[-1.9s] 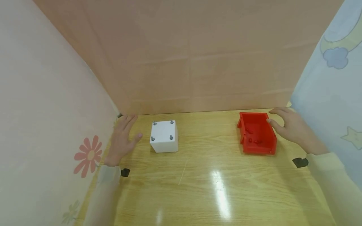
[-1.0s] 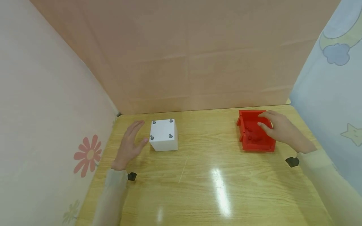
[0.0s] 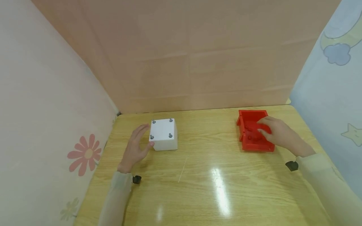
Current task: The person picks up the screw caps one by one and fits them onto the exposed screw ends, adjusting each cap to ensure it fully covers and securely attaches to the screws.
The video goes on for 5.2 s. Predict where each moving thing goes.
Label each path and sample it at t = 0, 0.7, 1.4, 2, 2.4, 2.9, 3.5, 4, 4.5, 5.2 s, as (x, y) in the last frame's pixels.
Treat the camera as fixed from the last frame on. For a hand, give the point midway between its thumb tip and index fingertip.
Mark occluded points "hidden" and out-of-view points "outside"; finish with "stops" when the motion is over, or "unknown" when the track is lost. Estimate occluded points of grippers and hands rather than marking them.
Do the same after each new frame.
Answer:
right hand: (263, 129) (261, 131) (259, 134) (257, 138) (261, 142) (263, 142) (260, 141) (258, 140) (260, 139) (262, 134)

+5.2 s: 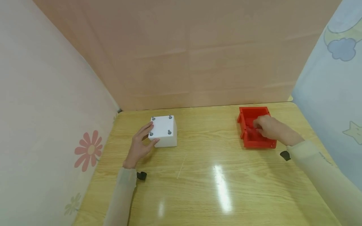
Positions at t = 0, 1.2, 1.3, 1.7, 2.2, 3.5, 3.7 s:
small red screw cap: hidden (258, 124) (258, 125) (258, 124) (257, 123) (249, 121) (248, 121)
right hand: (262, 132) (263, 128) (264, 128) (264, 128) (262, 126) (254, 124) (253, 124)

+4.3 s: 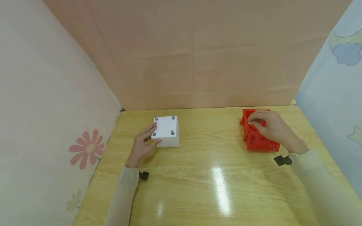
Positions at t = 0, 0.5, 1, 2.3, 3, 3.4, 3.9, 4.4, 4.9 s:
small red screw cap: (249, 123) (245, 123) (241, 122) (228, 122) (222, 124) (219, 125) (214, 126) (207, 126) (203, 126)
right hand: (254, 125) (251, 124) (247, 124) (234, 124) (228, 126) (224, 128) (219, 128) (211, 128) (208, 128)

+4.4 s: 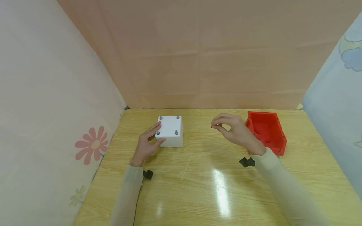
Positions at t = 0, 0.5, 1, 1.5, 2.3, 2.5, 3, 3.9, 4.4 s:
small red screw cap: (212, 127) (208, 127) (204, 126) (200, 127) (194, 126) (193, 127) (191, 125) (188, 122) (185, 121)
right hand: (216, 129) (212, 129) (208, 128) (204, 128) (198, 128) (197, 128) (195, 127) (191, 124) (189, 122)

